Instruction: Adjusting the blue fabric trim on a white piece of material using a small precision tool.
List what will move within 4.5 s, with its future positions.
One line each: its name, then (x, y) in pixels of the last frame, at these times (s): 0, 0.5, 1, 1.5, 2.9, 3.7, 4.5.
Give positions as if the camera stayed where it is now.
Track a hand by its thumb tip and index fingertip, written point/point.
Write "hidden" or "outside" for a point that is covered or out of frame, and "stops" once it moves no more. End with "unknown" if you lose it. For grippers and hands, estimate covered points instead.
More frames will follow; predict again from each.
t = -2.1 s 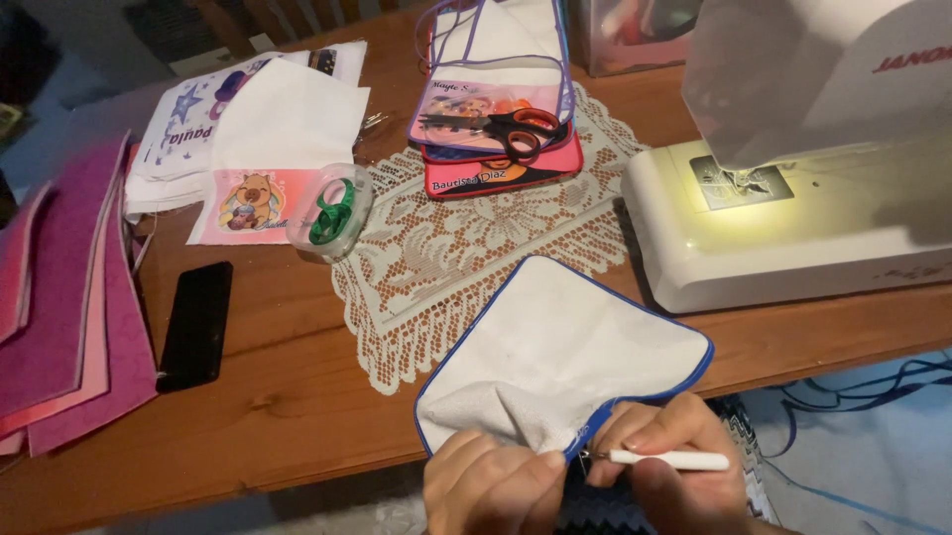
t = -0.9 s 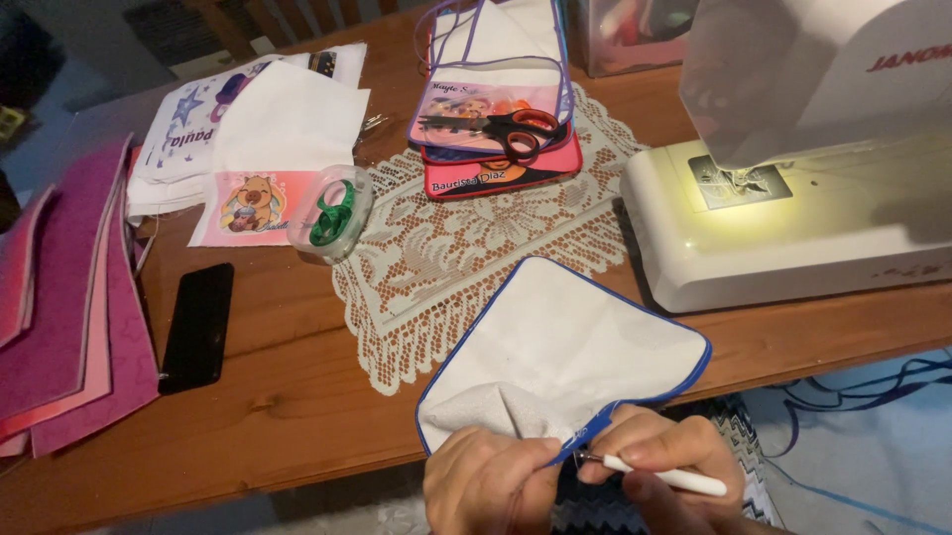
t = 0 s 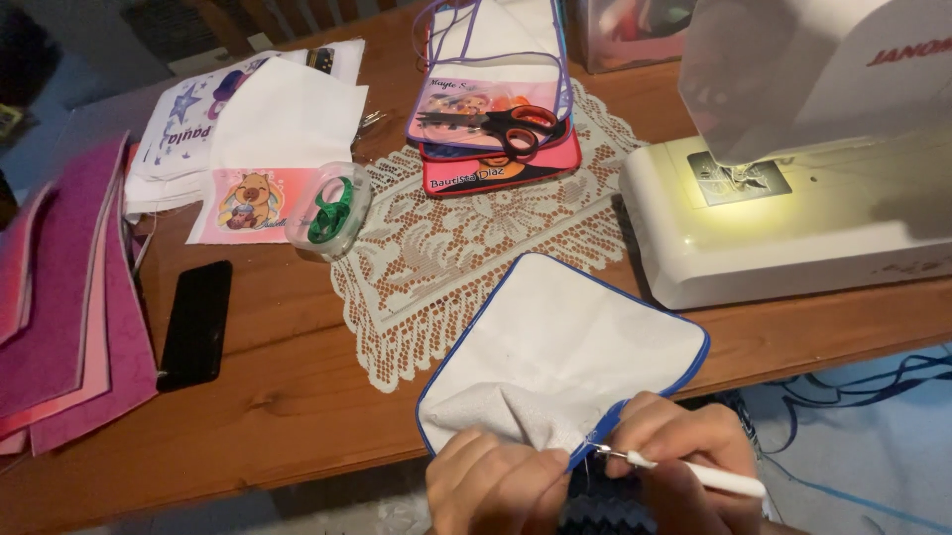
white seam ripper: (684, 470) hidden hidden hidden (618, 467) (691, 461) (706, 468)
left hand: (566, 462)/(564, 453) (563, 470)/(565, 454) (543, 468)/(557, 465) (554, 476)/(561, 461) (596, 477)/(583, 460) (560, 454)/(562, 458) (556, 427)/(562, 457)
right hand: (663, 468)/(641, 461) (627, 509)/(606, 474) (621, 507)/(599, 484) (618, 505)/(605, 485) (591, 474)/(604, 471) (601, 440)/(647, 471) (625, 448)/(678, 483)

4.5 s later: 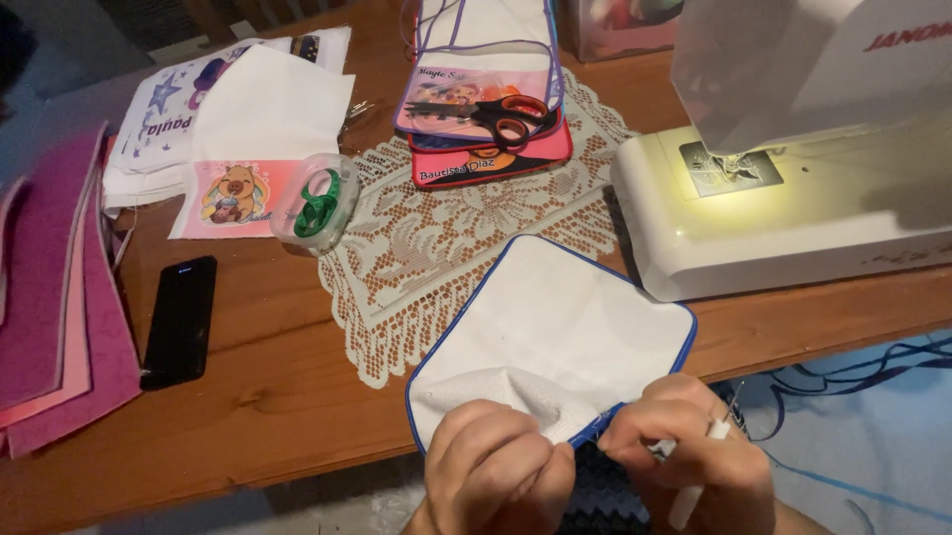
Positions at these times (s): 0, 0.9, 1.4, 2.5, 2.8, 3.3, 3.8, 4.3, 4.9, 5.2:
white cloth with blue trim: (544, 346) (549, 346) (545, 350) (548, 351) (544, 342) (546, 350) (544, 344) (549, 347) (564, 353) (557, 352)
white seam ripper: (702, 464) (669, 423) (672, 445) (661, 429) (698, 464) (673, 439) (684, 449) (697, 452) (659, 475) (672, 453)
left hand: (550, 424)/(557, 455) (557, 415)/(562, 397) (559, 424)/(557, 428) (557, 424)/(565, 422) (535, 409)/(540, 411) (555, 422)/(558, 420) (544, 410)/(543, 409) (558, 430)/(557, 426) (548, 418)/(537, 409) (552, 423)/(548, 420)
right hand: (620, 445)/(674, 479) (601, 415)/(655, 439) (608, 429)/(648, 464) (589, 420)/(654, 458) (639, 514)/(689, 503) (597, 427)/(654, 461) (621, 462)/(691, 484) (603, 433)/(672, 463) (587, 459)/(568, 416) (665, 459)/(597, 424)

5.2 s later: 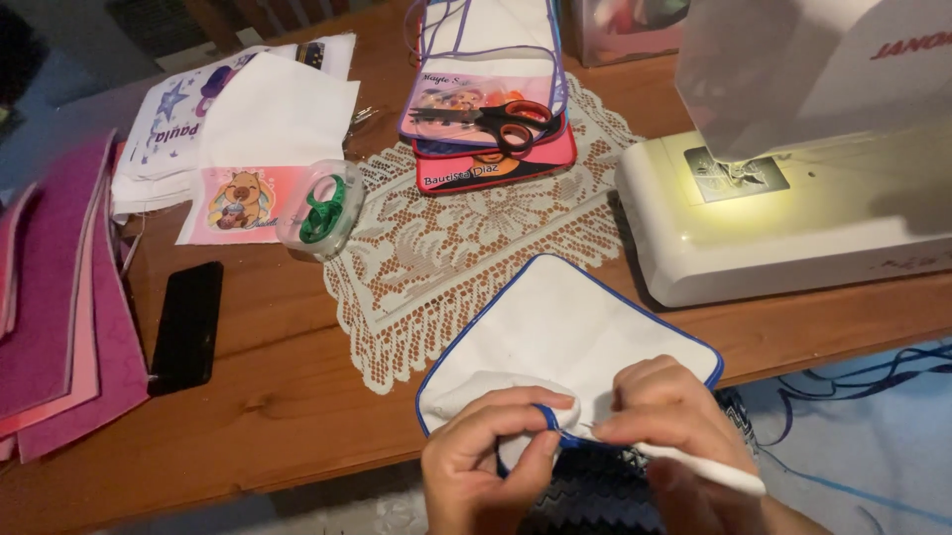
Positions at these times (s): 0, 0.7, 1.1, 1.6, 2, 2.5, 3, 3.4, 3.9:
white cloth with blue trim: (562, 357) (558, 358) (553, 357) (548, 359) (545, 359) (539, 359) (542, 358) (536, 358) (534, 359)
white seam ripper: (678, 458) (673, 454) (668, 454) (655, 427) (659, 429) (677, 425) (642, 432) (631, 449) (631, 451)
left hand: (557, 427)/(553, 424) (567, 433)/(563, 431) (567, 437)/(564, 435) (577, 439)/(574, 440) (572, 424)/(571, 429) (566, 411)/(575, 423) (561, 414)/(564, 419) (561, 424)/(570, 430) (562, 426)/(569, 431)
right hand: (671, 464)/(603, 428) (650, 459)/(616, 439) (641, 459)/(608, 441) (645, 438)/(612, 426) (621, 446)/(622, 430) (626, 419)/(634, 427) (598, 439)/(588, 413) (592, 443)/(593, 417) (584, 439)/(584, 417)

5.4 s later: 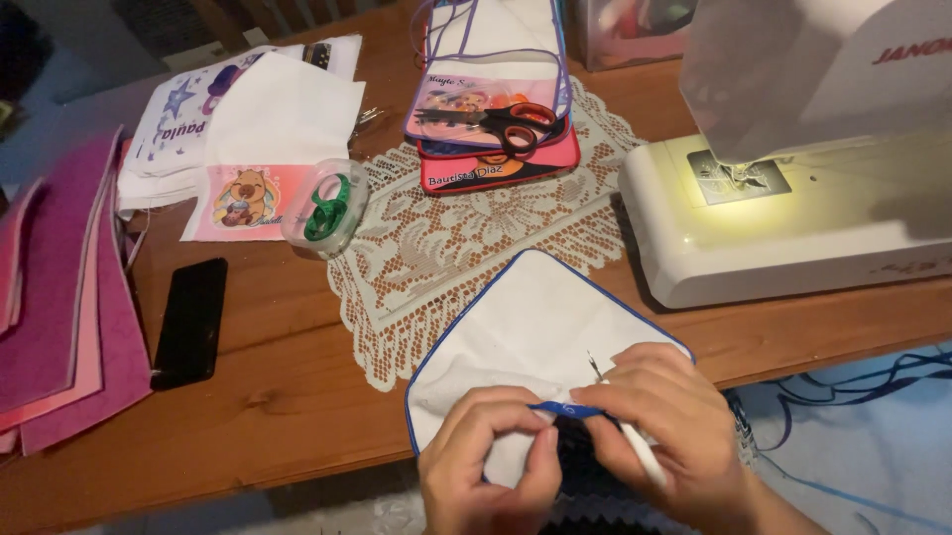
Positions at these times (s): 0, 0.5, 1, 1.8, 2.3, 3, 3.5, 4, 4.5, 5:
white seam ripper: (629, 425) (632, 430) (660, 479) (636, 465) (653, 456) (641, 457) (693, 463) (662, 450) (661, 416) (674, 432)
left hand: (545, 419)/(543, 421) (544, 427)/(550, 423) (553, 439)/(555, 443) (568, 441)/(578, 438) (547, 439)/(551, 432) (556, 431)/(559, 428) (556, 439)/(559, 434) (578, 445)/(576, 435) (569, 445)/(580, 447) (555, 444)/(579, 440)
right hand: (586, 418)/(579, 396) (574, 447)/(577, 412) (609, 458)/(599, 443) (598, 440)/(593, 419) (601, 439)/(597, 423) (592, 430)/(600, 436) (659, 478)/(623, 445) (603, 441)/(624, 461) (615, 427)/(624, 409) (658, 443)/(624, 427)

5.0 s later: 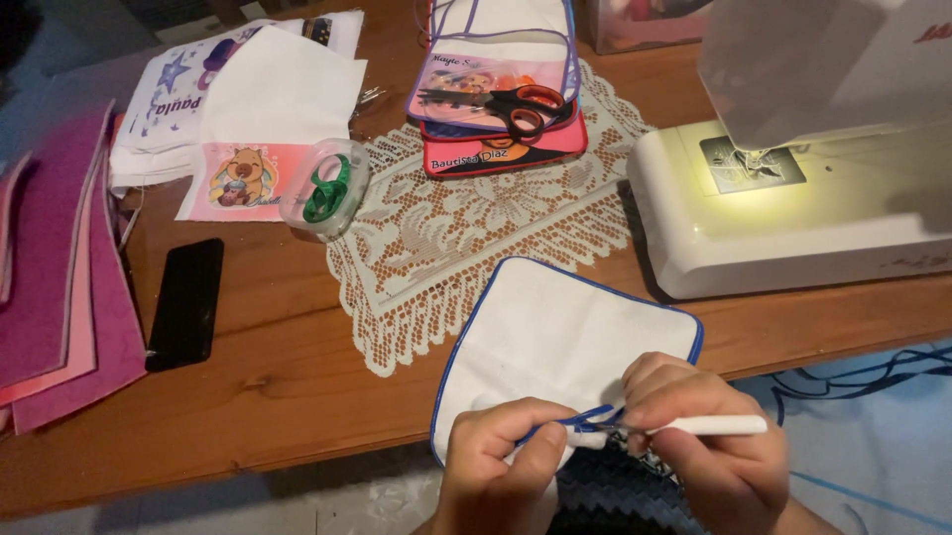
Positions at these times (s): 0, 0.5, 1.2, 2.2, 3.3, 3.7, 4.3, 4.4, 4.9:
white cloth with blue trim: (555, 364) (553, 365) (552, 367) (545, 386) (552, 383) (565, 373) (557, 370) stops
white seam ripper: (684, 425) (683, 408) (676, 396) (647, 384) (648, 395) (682, 429) (680, 438) (697, 426) (776, 381)
left hand: (559, 434)/(582, 431) (564, 424)/(592, 433) (571, 426)/(599, 437) (587, 432)/(611, 439) (569, 417)/(581, 444) (565, 428)/(583, 443) (565, 427)/(581, 440) (571, 433)/(592, 428) (558, 426)/(581, 428)
right hand: (667, 436)/(632, 420) (667, 416)/(638, 408) (655, 405)/(628, 406) (645, 377)/(631, 395) (656, 383)/(643, 395) (589, 447)/(636, 443) (590, 446)/(663, 468) (615, 425)/(685, 453) (699, 400)/(772, 405)

